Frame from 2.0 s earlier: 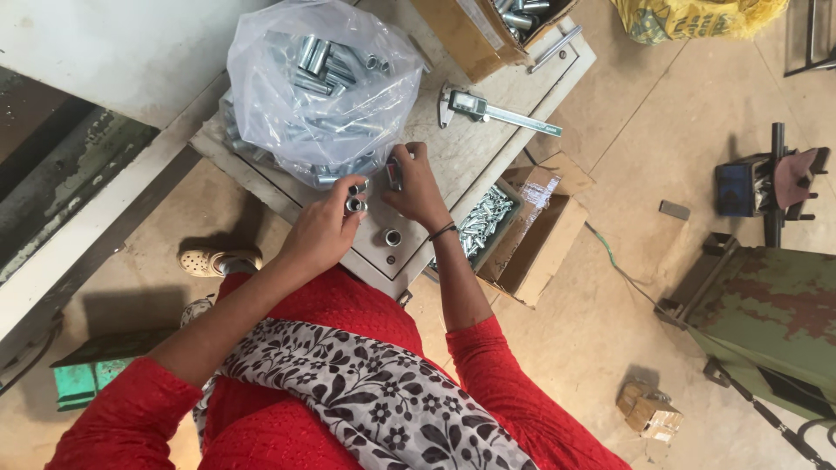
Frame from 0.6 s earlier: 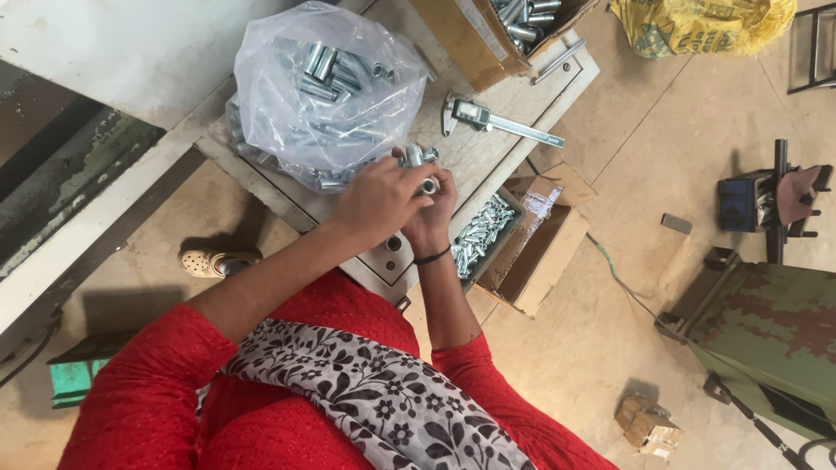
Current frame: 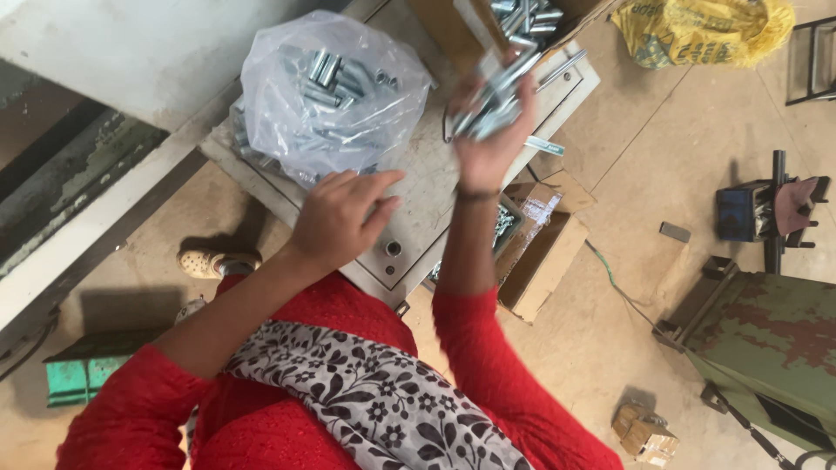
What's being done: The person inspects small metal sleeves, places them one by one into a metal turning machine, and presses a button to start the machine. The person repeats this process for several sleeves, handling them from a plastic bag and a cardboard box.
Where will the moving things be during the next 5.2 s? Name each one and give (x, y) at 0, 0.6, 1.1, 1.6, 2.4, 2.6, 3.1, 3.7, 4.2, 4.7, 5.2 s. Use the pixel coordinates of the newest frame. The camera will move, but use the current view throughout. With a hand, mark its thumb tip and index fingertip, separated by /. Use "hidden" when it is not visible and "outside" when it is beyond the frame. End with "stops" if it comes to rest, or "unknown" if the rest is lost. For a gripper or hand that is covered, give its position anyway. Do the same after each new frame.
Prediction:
short steel sleeve: (393, 248) (393, 248) (393, 248) (393, 248) (393, 248) (389, 241) (432, 220) hidden hidden (414, 238) (414, 238)
clear plastic bag of sleeves: (332, 99) (332, 99) (332, 99) (332, 99) (332, 99) (332, 99) (332, 99) (311, 116) (314, 114) (311, 104) (309, 123)
left hand: (396, 203)/(398, 175) (356, 254)/(354, 242) (347, 250)/(342, 247) (337, 224)/(335, 201) (347, 224)/(345, 223) (353, 232)/(352, 226) (343, 214)/(345, 199) (304, 154)/(290, 109) (330, 157)/(332, 118) (305, 155)/(258, 44) (315, 161)/(313, 154)

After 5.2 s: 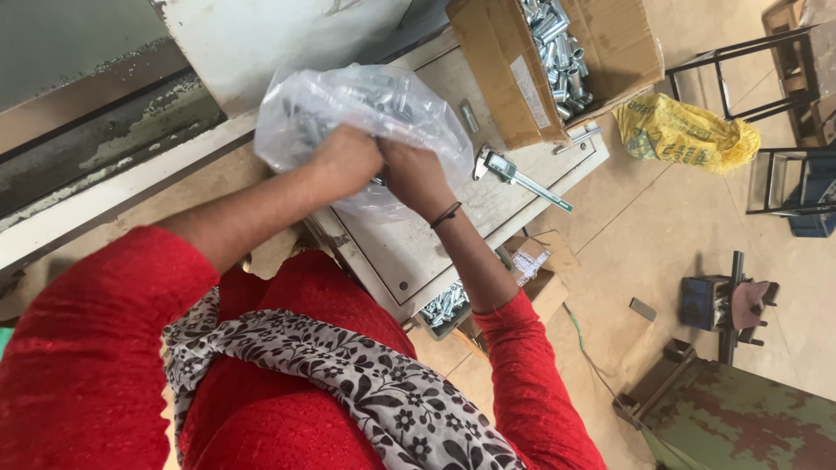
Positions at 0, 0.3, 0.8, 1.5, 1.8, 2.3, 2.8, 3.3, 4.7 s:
clear plastic bag of sleeves: (366, 131) (380, 127) (391, 130) (381, 144) (388, 124) (390, 125) (407, 137) (398, 141) (391, 151)
left hand: (363, 167)/(361, 159) (379, 147)/(363, 95) (334, 155)/(330, 128) (340, 40)/(330, 41) (411, 193)/(414, 148) (390, 202)/(369, 194) (364, 137)/(361, 143) (330, 170)/(305, 138) (346, 175)/(329, 157)
right hand: (384, 170)/(389, 146) (408, 156)/(419, 127) (448, 177)/(488, 136) (479, 118)/(469, 125) (467, 144)/(461, 133) (384, 123)/(395, 88) (374, 152)/(371, 123) (390, 136)/(388, 110) (360, 144)/(365, 132)

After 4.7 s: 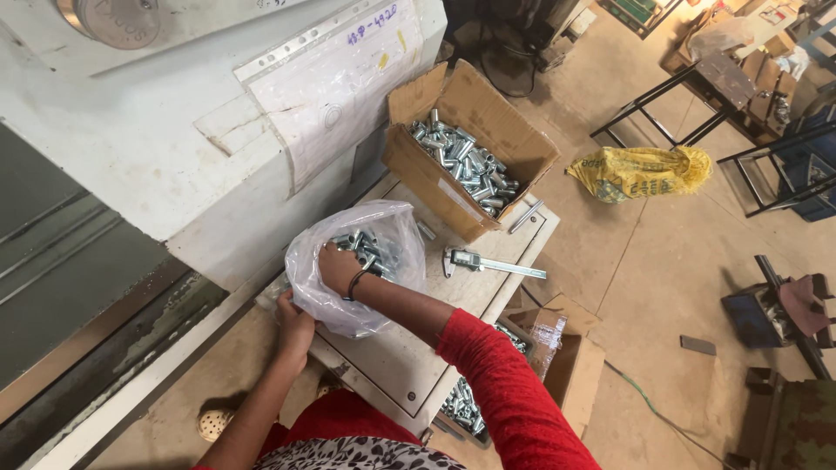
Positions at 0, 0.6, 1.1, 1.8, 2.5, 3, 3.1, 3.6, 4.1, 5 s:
clear plastic bag of sleeves: (353, 266) (360, 265) (364, 264) (362, 267) (350, 276) (376, 263) stops
handful of shiny metal sleeves: hidden hidden hidden hidden (371, 247) (296, 346) (264, 362) outside outside outside
left hand: (317, 298)/(301, 287) (321, 300)/(311, 290) (313, 305)/(309, 290) (309, 298)/(307, 288) (287, 298)/(296, 291) (256, 334)/(278, 308) (204, 353)/(240, 332) outside/(96, 408) outside outside
right hand: (327, 268)/(329, 258) (329, 265)/(332, 252) (339, 260)/(335, 243) (323, 275)/(325, 268) (360, 262)/(360, 248) (272, 367)/(278, 335) (244, 379)/(246, 348) outside/(81, 459) outside outside

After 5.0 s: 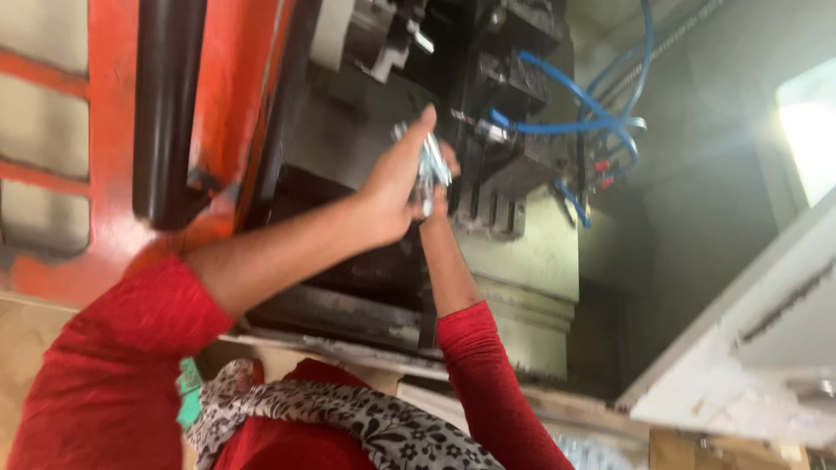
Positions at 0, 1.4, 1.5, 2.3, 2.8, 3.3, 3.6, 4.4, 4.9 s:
handful of shiny metal sleeves: (428, 163) (409, 145) (409, 146) (404, 162) (432, 176) (429, 202) (367, 336) (416, 425) (439, 435)
shiny metal sleeve: (422, 40) (421, 17) (422, 20) (411, 80) (403, 119) (544, 324) (736, 417) (762, 334) (550, 454)
shiny metal sleeve: hidden hidden hidden outside (447, 21) hidden hidden hidden hidden
left hand: (433, 98)/(449, 148) (405, 92)/(434, 140) (404, 90)/(435, 138) (403, 110)/(429, 161) (425, 122)/(448, 161) (438, 153)/(448, 184) (369, 292)/(383, 320) (402, 387)/(424, 405) (448, 408)/(451, 410)
right hand: (435, 166)/(434, 148) (434, 26)/(432, 15) (437, 23)/(427, 25) (423, 21)/(418, 17) (420, 104)/(424, 93) (548, 288)/(547, 271) (747, 388)/(740, 364) (722, 300)/(766, 281) (493, 435)/(487, 412)

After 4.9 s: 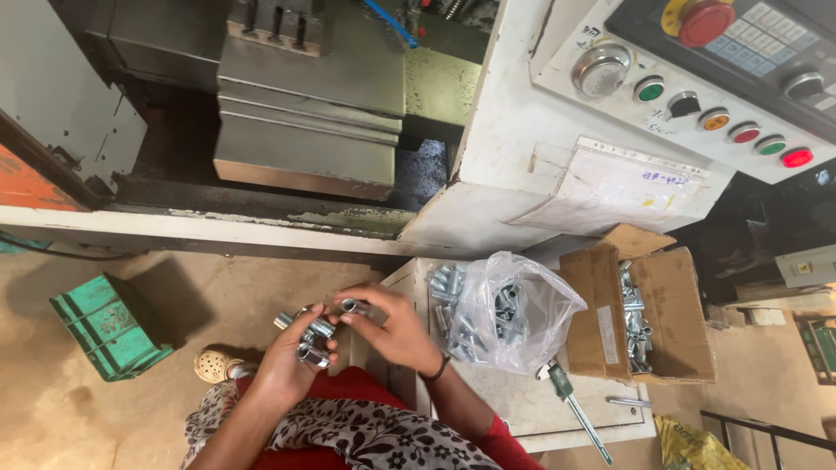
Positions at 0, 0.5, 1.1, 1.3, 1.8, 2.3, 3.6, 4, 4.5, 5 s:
handful of shiny metal sleeves: (308, 336) (302, 348) (296, 352) (300, 363) (293, 374) (225, 402) (168, 423) (164, 390) (159, 298) (140, 151)
shiny metal sleeve: (354, 307) (339, 319) (325, 324) (329, 327) (317, 347) (251, 363) (200, 383) (190, 348) (203, 258) (262, 148)
left hand: (316, 307)/(325, 311) (306, 318)/(321, 322) (299, 325)/(316, 324) (304, 333)/(323, 323) (303, 350)/(321, 336) (224, 375)/(242, 360) (170, 395)/(200, 372) (154, 364)/(182, 341) (152, 262)/(190, 245) (139, 111)/(169, 118)
right hand: (346, 319)/(336, 296) (333, 329)/(329, 304) (339, 331)/(331, 307) (339, 330)/(329, 309) (328, 337)/(310, 327) (230, 352)/(203, 344) outside (205, 338)/(185, 326) (223, 268)/(215, 248) (281, 149)/(274, 143)

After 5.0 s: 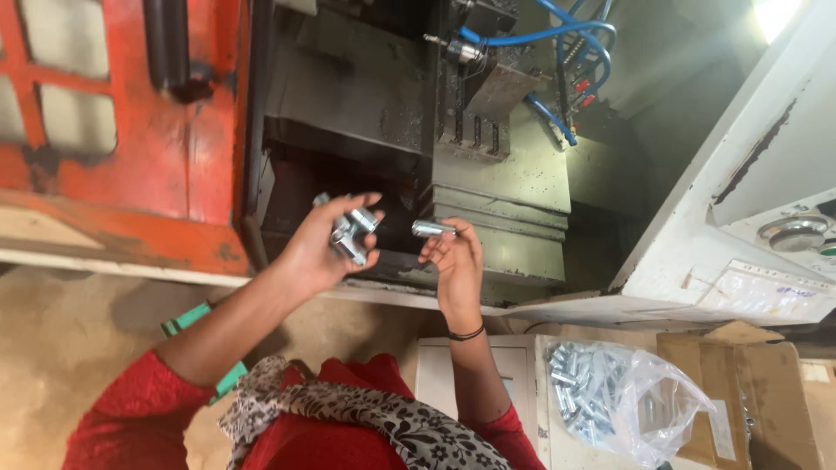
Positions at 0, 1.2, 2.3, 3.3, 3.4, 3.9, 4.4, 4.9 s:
handful of shiny metal sleeves: (346, 228) (385, 113) (366, 145) (351, 150) (353, 156) (395, 176) (394, 185) (342, 143)
shiny metal sleeve: (432, 230) (453, 188) (519, 331) (520, 415) (551, 433) hidden hidden hidden
shiny metal sleeve: hidden hidden hidden hidden hidden hidden (414, 185) (421, 106)
left hand: (356, 197)/(371, 201) (413, 75)/(424, 105) (397, 125)/(400, 146) (383, 120)/(387, 137) (385, 127)/(390, 142) (423, 162)/(436, 175) (432, 175)/(430, 197) (370, 91)/(386, 143)
right hand: (451, 233)/(443, 226) (447, 187)/(464, 175) (510, 327)/(521, 327) (525, 412)/(528, 416) (548, 425)/(554, 430) (667, 460)/outside (416, 210)/(421, 161) (428, 112)/(423, 103)

